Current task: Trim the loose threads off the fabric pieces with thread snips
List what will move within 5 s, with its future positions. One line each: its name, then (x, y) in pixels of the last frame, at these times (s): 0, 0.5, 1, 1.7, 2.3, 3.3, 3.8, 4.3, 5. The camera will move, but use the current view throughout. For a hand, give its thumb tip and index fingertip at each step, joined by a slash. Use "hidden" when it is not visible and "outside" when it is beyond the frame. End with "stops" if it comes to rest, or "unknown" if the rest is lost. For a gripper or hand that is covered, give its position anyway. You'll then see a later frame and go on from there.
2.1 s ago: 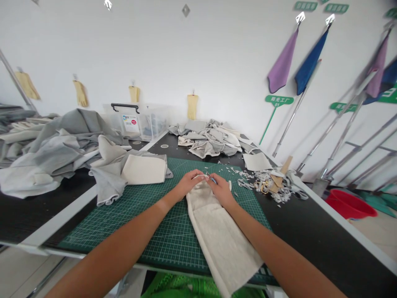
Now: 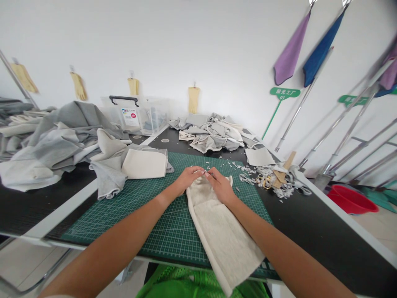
cream fabric piece: (220, 234) (221, 233) (221, 231) (223, 226) (222, 222) (221, 222) (221, 225) stops
blue thread snips: (209, 174) (209, 173) (217, 172) (227, 171) (227, 175) (221, 172) (216, 174) stops
left hand: (204, 172)/(206, 173) (204, 172)/(206, 173) (204, 171)/(206, 173) (192, 164)/(192, 165) (183, 169)/(185, 163) (200, 171)/(204, 163) (205, 174)/(201, 179) (206, 173)/(206, 175) (206, 173)/(207, 175)

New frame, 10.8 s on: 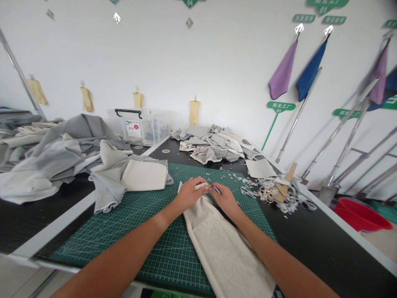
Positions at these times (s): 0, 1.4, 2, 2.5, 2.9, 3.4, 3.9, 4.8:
cream fabric piece: (223, 251) (219, 233) (199, 185) (209, 190) (213, 202) (210, 203) (211, 205) (211, 209)
blue thread snips: (215, 189) (219, 192) (243, 176) (245, 174) (224, 179) (223, 184) stops
left hand: (207, 187)/(208, 187) (192, 170)/(193, 172) (154, 152)/(153, 153) (175, 158)/(175, 156) (214, 190)/(214, 182) (208, 182)/(210, 184) (206, 180)/(205, 189) (209, 184)/(207, 188)
right hand: (210, 187)/(211, 194) (217, 193)/(216, 192) (240, 176)/(240, 177) (240, 171)/(248, 180) (218, 179)/(216, 186) (216, 182)/(217, 189) (215, 184)/(214, 188) (215, 183)/(214, 187)

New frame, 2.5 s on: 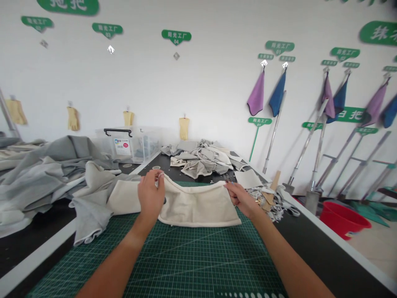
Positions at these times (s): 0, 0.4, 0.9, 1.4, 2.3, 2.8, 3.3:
cream fabric piece: (197, 205) (201, 217) (199, 219) (200, 221) (200, 225) stops
blue thread snips: (230, 186) (211, 193) (211, 198) stops
left hand: (164, 176)/(164, 173) (202, 205)/(202, 196) (197, 197)/(198, 199) (194, 195)/(194, 204) (198, 199)/(196, 203) (196, 200)/(196, 210) (197, 200)/(199, 203)
right hand: (225, 184)/(233, 192) (205, 194)/(204, 200) (204, 197)/(206, 203) stops

